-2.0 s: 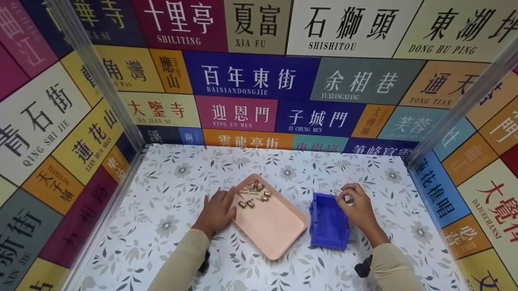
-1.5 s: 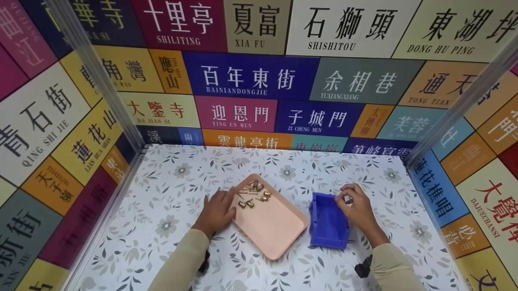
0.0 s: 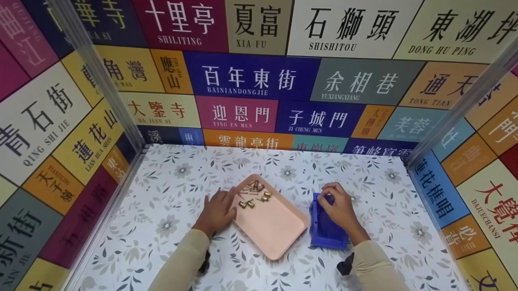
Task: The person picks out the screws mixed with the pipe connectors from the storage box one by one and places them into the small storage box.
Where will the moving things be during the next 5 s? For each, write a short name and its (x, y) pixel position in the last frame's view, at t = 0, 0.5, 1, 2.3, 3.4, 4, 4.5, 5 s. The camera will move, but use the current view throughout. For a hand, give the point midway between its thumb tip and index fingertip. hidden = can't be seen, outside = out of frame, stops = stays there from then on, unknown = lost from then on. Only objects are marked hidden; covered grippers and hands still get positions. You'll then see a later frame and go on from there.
right hand: (324, 193) (288, 189) (266, 187) (255, 191) (255, 197) (255, 195) (258, 191) (260, 184)

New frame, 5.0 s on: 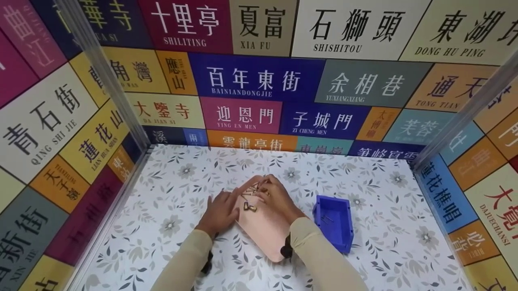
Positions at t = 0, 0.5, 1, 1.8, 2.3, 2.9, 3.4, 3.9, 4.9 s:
small thin metal screw: (258, 190) (265, 187) (280, 188) (305, 192) (317, 197) (324, 200) (329, 202) stops
right hand: (263, 185) (268, 185) (287, 184) (313, 190) (324, 194) (331, 196) (335, 197) stops

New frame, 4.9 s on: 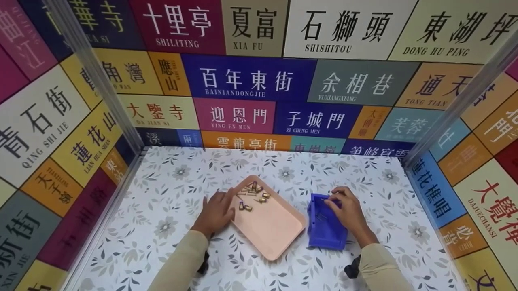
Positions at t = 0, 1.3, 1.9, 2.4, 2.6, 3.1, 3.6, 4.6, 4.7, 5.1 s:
right hand: (332, 197) (331, 198) (317, 192) (287, 189) (277, 187) (262, 183) (253, 180) (246, 186) stops

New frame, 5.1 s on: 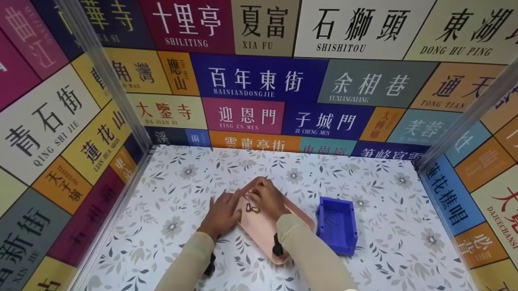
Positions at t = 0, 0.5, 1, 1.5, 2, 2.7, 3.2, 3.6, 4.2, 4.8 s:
small thin metal screw: hidden hidden hidden hidden hidden (254, 189) (258, 189) (264, 188) (278, 186) (297, 187)
right hand: (256, 188) (256, 190) (256, 190) (257, 190) (261, 179) (262, 184) (266, 184) (271, 183) (287, 182) (306, 183)

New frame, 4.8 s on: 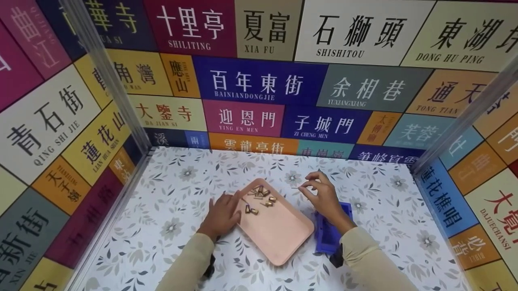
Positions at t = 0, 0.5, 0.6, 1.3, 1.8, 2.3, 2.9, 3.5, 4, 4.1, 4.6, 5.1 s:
small thin metal screw: (296, 188) (312, 193) (313, 194) (328, 198) (334, 200) (335, 201) (335, 202) hidden hidden hidden hidden hidden
right hand: (305, 185) (320, 190) (323, 191) (337, 195) (342, 197) (343, 197) (343, 198) (344, 198) (344, 198) (343, 198) (321, 196) (290, 188)

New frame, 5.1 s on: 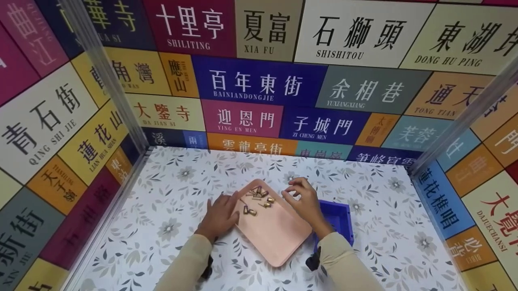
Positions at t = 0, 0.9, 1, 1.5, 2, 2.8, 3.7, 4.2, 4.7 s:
right hand: (289, 189) (260, 183) (258, 184) (249, 187) (247, 192) (252, 193) (255, 197) (255, 196) (255, 193)

